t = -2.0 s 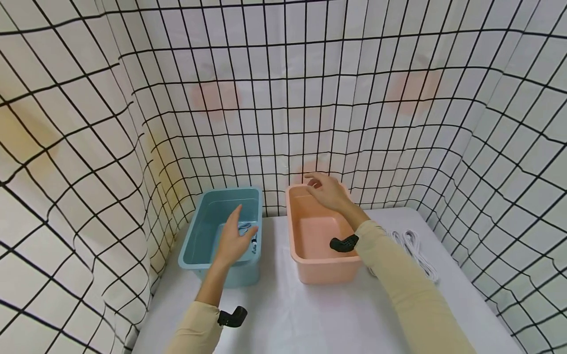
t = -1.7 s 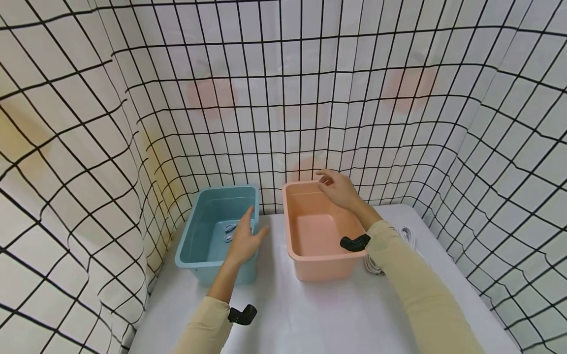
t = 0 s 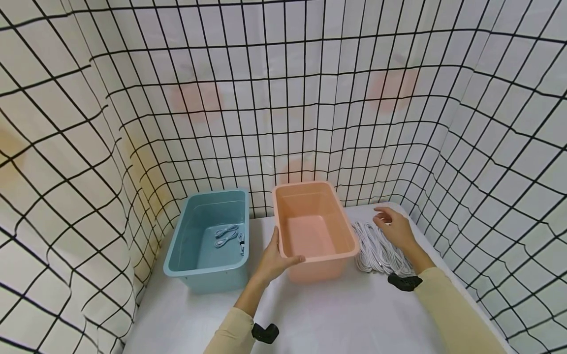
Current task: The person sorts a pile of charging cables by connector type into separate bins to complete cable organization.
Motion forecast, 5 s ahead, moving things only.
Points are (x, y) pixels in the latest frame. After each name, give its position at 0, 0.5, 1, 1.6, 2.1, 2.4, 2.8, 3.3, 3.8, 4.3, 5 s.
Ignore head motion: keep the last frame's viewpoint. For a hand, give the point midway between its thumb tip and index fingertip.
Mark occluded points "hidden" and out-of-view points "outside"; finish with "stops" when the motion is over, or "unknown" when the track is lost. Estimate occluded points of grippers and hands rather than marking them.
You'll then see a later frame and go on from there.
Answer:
coiled white charging cable: (372, 247) (372, 247) (372, 247) (372, 247) (373, 244) (376, 245) (377, 240) (377, 228) (369, 211) (352, 199) (325, 196)
right hand: (378, 213) (377, 233) (375, 255) (372, 257) (384, 247) (390, 243) (394, 236) (396, 227) (392, 213) (375, 202) (345, 196)

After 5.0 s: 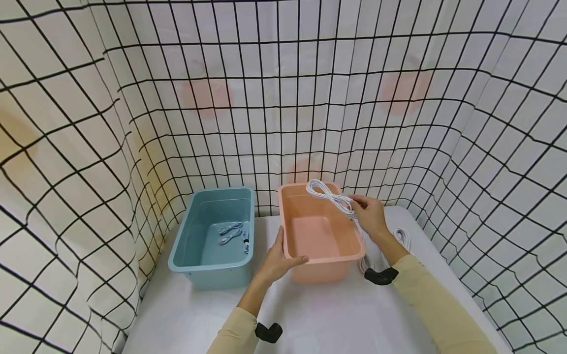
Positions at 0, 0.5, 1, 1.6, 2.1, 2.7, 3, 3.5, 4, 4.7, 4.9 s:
coiled white charging cable: (332, 198) (319, 200) (298, 239) stops
right hand: (353, 198) (339, 199) (315, 205) (330, 207) (344, 207) (361, 210) (371, 216) (377, 230) (375, 247) (372, 260) (374, 259)

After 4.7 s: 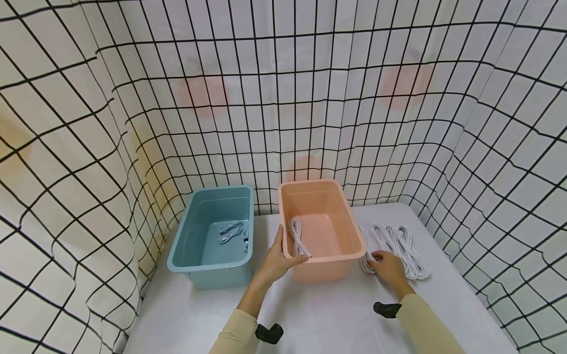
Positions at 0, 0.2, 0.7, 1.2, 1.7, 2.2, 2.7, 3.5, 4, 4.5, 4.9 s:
coiled white charging cable: (368, 254) (368, 253) (371, 253) (375, 242) (375, 227) (373, 214) (369, 207) (350, 201) (340, 199) (316, 236) (316, 236)
right hand: (374, 258) (375, 257) (381, 249) (389, 240) (394, 226) (396, 216) (392, 209) (373, 201) (360, 198) (337, 201) (342, 206)

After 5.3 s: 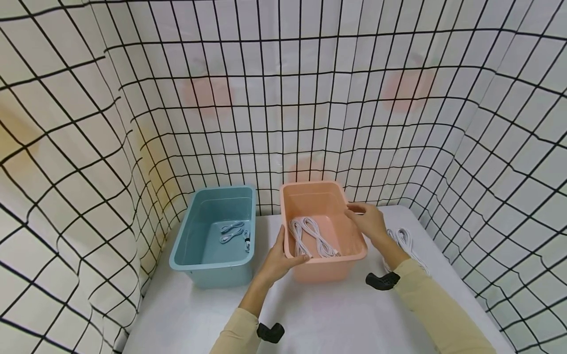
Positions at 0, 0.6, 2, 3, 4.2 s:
right hand: (349, 207) (364, 206) (406, 237) (412, 268) (416, 249)

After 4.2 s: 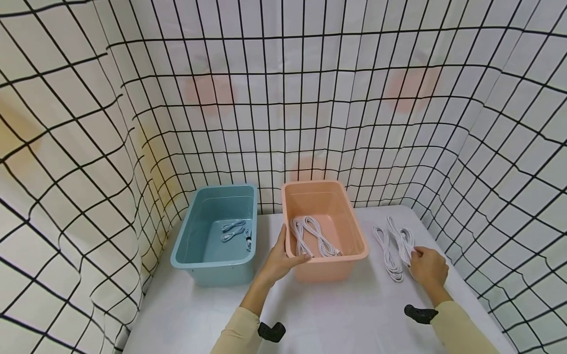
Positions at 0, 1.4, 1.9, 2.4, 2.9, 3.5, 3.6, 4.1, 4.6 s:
coiled white charging cable: (400, 242) (389, 206) (368, 197) (354, 195) (337, 198) (332, 233) stops
right hand: (419, 250) (409, 211) (389, 200) (375, 197) (356, 196) (363, 200) (363, 201) (373, 204) (390, 212)

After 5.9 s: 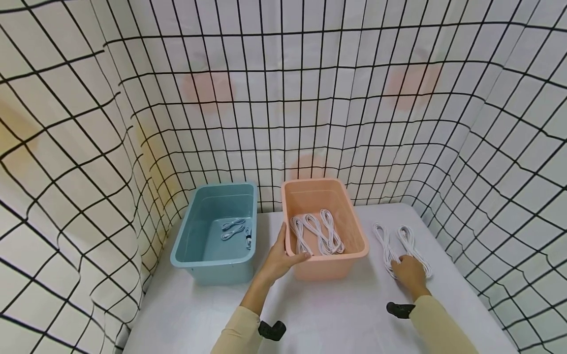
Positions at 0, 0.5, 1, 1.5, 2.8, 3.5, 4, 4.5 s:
coiled white charging cable: (388, 251) (387, 251) (390, 248) (387, 238) (379, 212) (347, 205) (330, 206) (306, 217)
right hand: (402, 261) (402, 260) (403, 256) (402, 245) (396, 217) (366, 209) (349, 208) (322, 214)

